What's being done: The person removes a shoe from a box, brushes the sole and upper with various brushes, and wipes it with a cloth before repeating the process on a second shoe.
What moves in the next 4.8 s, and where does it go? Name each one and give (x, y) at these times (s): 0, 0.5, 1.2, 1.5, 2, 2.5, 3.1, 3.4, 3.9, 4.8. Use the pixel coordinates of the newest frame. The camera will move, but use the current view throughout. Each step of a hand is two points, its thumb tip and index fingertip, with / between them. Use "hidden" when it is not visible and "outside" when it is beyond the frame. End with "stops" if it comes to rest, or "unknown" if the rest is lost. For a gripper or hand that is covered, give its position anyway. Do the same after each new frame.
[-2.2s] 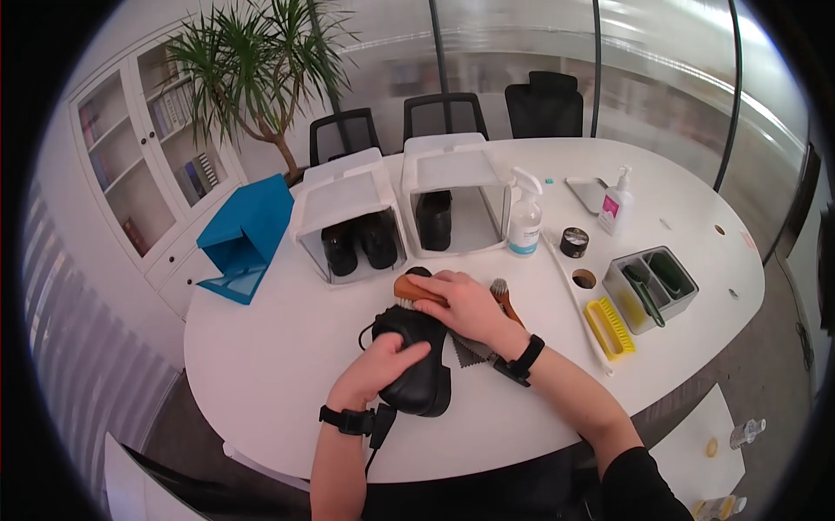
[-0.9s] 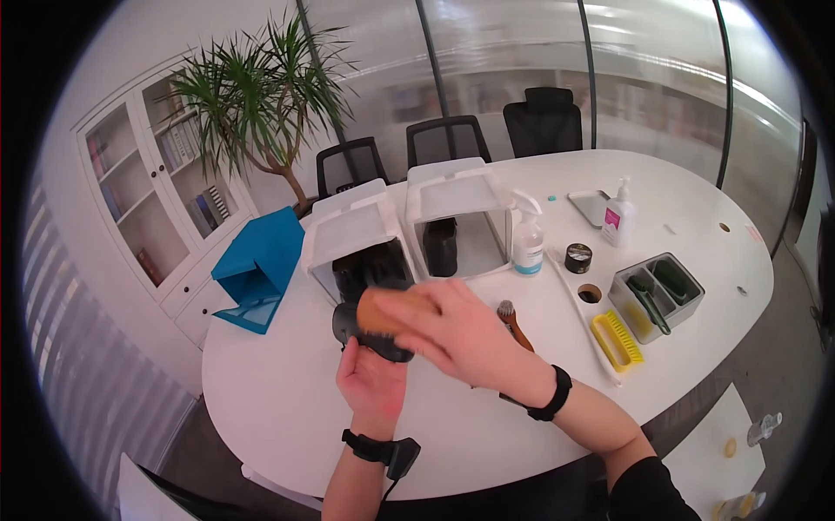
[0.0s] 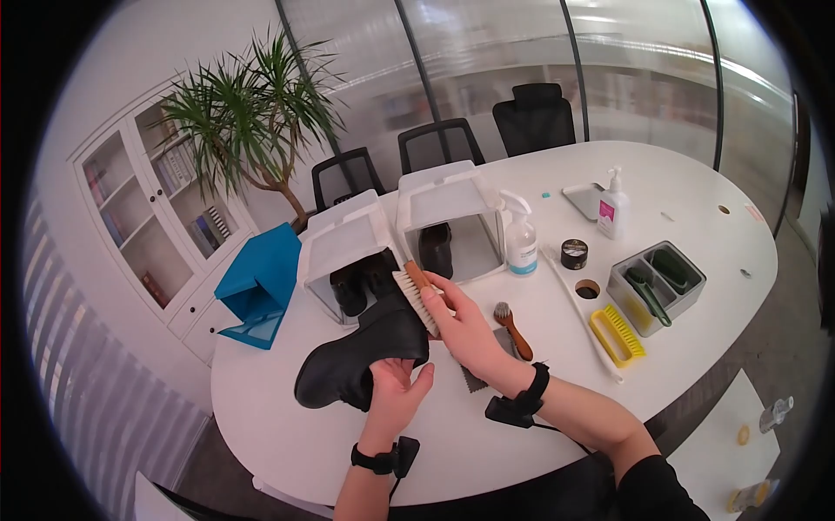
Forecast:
black leather lace-up shoe: (365, 352) (332, 388) (378, 348) (379, 362) (371, 361) (392, 331) (367, 348) (372, 350) (382, 341) (393, 330)
wooden block shoe brush: (421, 297) (357, 359) (391, 298) (382, 305) (390, 302) (371, 353) (413, 325) (432, 320) (362, 346) (369, 342)
left hand: (426, 368)/(408, 341) (425, 376)/(405, 349) (316, 386)/(350, 329) (397, 411)/(374, 342) (396, 396)/(392, 364) (393, 371)/(388, 343) (324, 352)/(332, 350) (324, 354)/(337, 355) (348, 354)/(365, 352) (401, 354)/(399, 351)
right hand: (428, 289)/(423, 277) (377, 388)/(354, 340) (408, 309)/(390, 284) (414, 321)/(386, 292) (398, 347)/(394, 286) (378, 378)/(359, 333) (422, 339)/(417, 307) (438, 334)/(431, 303) (369, 357)/(359, 329) (377, 347)/(372, 326)

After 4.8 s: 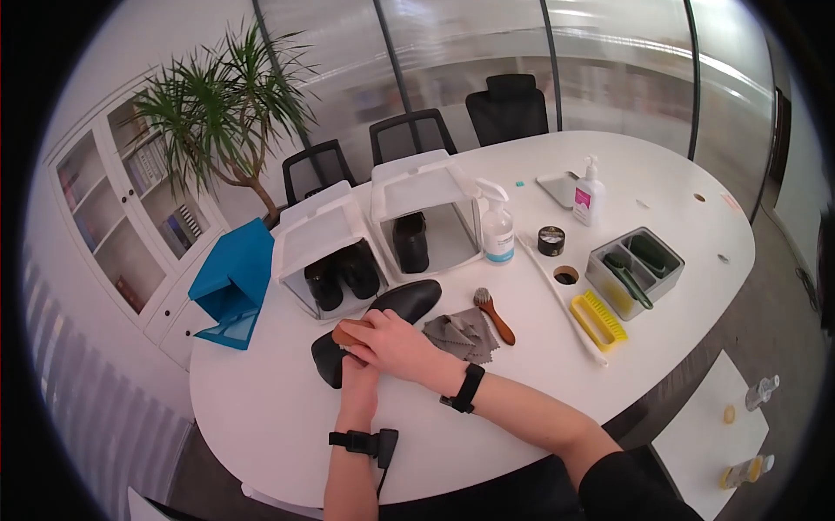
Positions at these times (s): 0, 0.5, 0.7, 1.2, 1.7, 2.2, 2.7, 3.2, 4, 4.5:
black leather lace-up shoe: (373, 323) (365, 322) (349, 291) (366, 287) (331, 301) (346, 307) (320, 318) (324, 318) (338, 347) (344, 350)
wooden block shoe brush: (350, 336) (403, 258) (397, 232) (392, 219) (345, 335) (310, 281) (357, 356) (403, 365) (554, 326) (540, 328)
left hand: (383, 346)/(381, 344) (358, 336)/(355, 330) (326, 321)/(330, 309) (321, 331)/(330, 323) (308, 344)/(324, 323) (323, 350)/(332, 324) (317, 362)/(321, 344) (307, 363)/(313, 342) (347, 340)/(373, 350) (353, 342)/(363, 362)
right hand: (358, 341)/(353, 319) (409, 273)/(407, 242) (405, 245)/(408, 202) (396, 249)/(398, 197) (371, 350)/(332, 316) (355, 299)/(314, 280) (391, 368)/(354, 344) (426, 368)/(405, 331) (578, 308)/(569, 299) (566, 308)/(580, 312)

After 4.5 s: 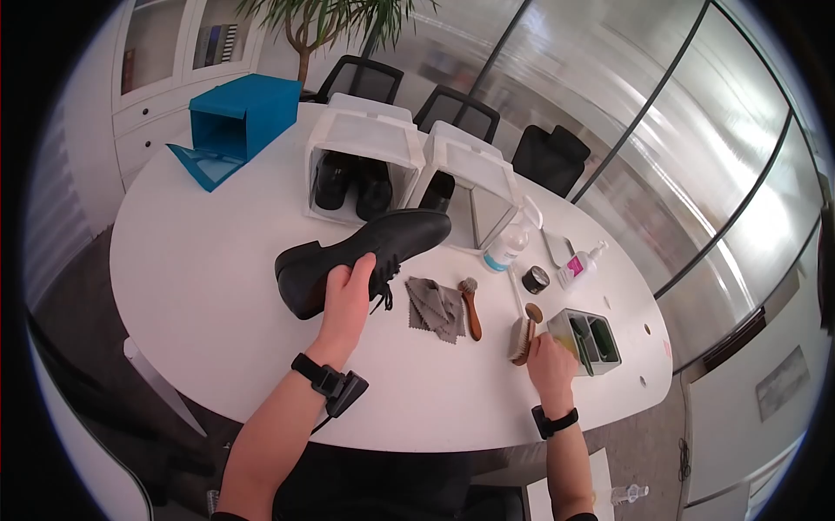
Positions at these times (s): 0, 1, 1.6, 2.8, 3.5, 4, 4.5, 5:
black leather lace-up shoe: (355, 257) (356, 255) (354, 251) (343, 256) (345, 263) (347, 259) (393, 242) (399, 255)
grey polishing cloth: (434, 306) (434, 306) (474, 290) (429, 197) (427, 200) (397, 228) (529, 219) (465, 204)
left hand: (371, 254)/(365, 279) (369, 254)/(362, 281) (368, 247)/(362, 285) (390, 270)/(390, 261) (395, 281)/(392, 279) (394, 302)/(390, 288) (382, 290)/(393, 269) (359, 278)/(376, 251)
right hand: (537, 338)/(543, 347) (482, 299)/(486, 302) (485, 269)/(482, 274) (439, 235)/(436, 204) (429, 256)/(411, 227) (412, 281)/(391, 264) (521, 229)/(525, 207) (427, 246)/(433, 219)

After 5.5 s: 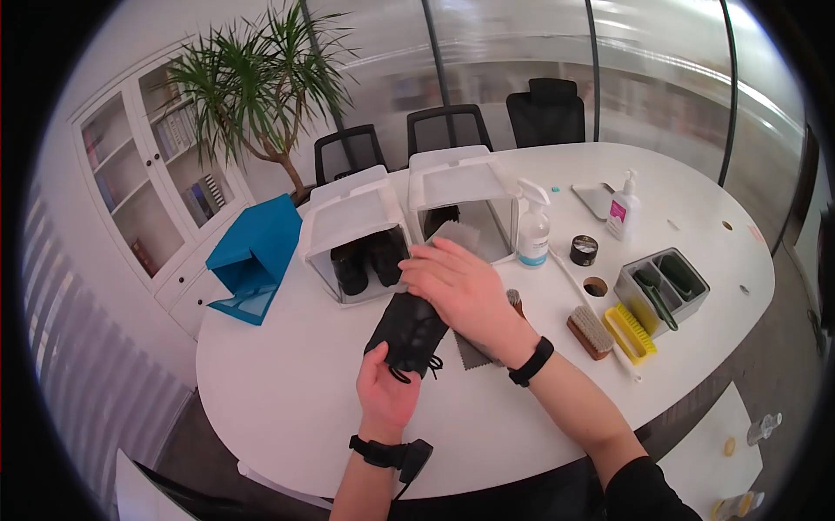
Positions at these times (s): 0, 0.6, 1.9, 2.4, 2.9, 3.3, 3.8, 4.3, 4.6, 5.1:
black leather lace-up shoe: (411, 326) (441, 297) (388, 286) (405, 319) (409, 316) (428, 314) (369, 323) (374, 357) (386, 348) (386, 345)
grey polishing cloth: (453, 244) (416, 305) (390, 305) (407, 276) (410, 278) (441, 227) (383, 298) (376, 333) (379, 302) (411, 389)
left hand: (379, 343)/(398, 315) (344, 352)/(398, 327) (339, 341)/(362, 317) (368, 336)/(392, 315) (377, 338)/(396, 317) (396, 345)/(418, 322) (343, 344)/(352, 322) (335, 333)/(363, 316) (354, 330)/(379, 309) (344, 340)/(374, 322)
right hand: (416, 289)/(414, 272) (391, 361)/(387, 351) (400, 349)/(374, 332) (420, 313)/(398, 298) (435, 312)/(403, 294) (463, 246)/(448, 222) (399, 337)/(384, 296) (392, 365)/(373, 337) (387, 336)/(368, 307) (425, 434)/(397, 405)

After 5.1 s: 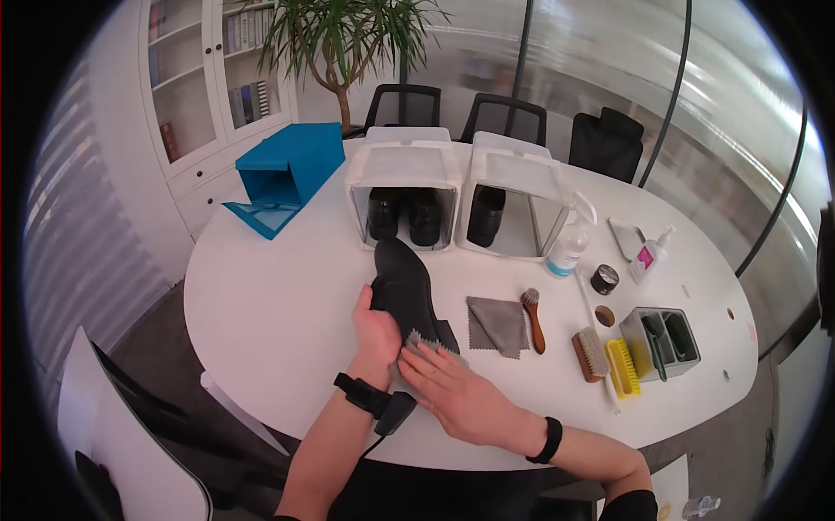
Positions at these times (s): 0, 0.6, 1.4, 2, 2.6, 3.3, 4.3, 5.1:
black leather lace-up shoe: (404, 300) (394, 282) (430, 309) (432, 308) (454, 339) (405, 282) (396, 293) (433, 290)
grey polishing cloth: (425, 349) (414, 289) (416, 220) (438, 316) (467, 302) (480, 291) (463, 257) (458, 247)
left hand: (366, 281)/(400, 273) (367, 279)/(392, 264) (390, 276)/(425, 268) (412, 280)/(447, 291) (452, 322)/(455, 332) (418, 302)/(448, 291) (416, 303)/(437, 278) (392, 303)/(426, 275)
right hand: (423, 399)/(406, 361) (415, 318)/(415, 281) (419, 239)/(416, 214) (442, 349)/(432, 313) (468, 326)/(451, 299) (464, 339)/(457, 299) (458, 292)/(456, 248) (481, 270)/(453, 248)

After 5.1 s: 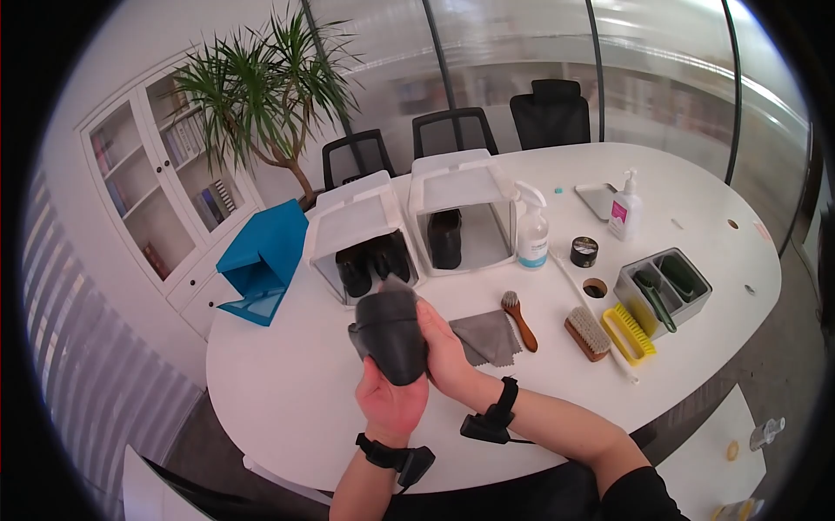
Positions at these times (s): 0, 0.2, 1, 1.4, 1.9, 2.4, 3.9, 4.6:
black leather lace-up shoe: (390, 333) (402, 331) (394, 333) (423, 327) (405, 323) (399, 334) (400, 330) (401, 272)
grey polishing cloth: (398, 288) (396, 290) (382, 301) (387, 307) (403, 317) (426, 310) (455, 290) (370, 308)
left hand: (358, 355)/(378, 323) (363, 354)/(390, 319) (350, 361)/(373, 321) (353, 355)/(369, 328) (336, 341)/(351, 323) (338, 345)/(349, 334) (432, 358)/(408, 354) (349, 341)/(363, 318)
right hand: (424, 302)/(396, 290) (432, 297)/(405, 288) (389, 337)/(377, 289) (369, 361)/(346, 326) (398, 349)/(385, 321) (429, 341)/(412, 314) (461, 304)/(450, 286) (383, 349)/(356, 334)

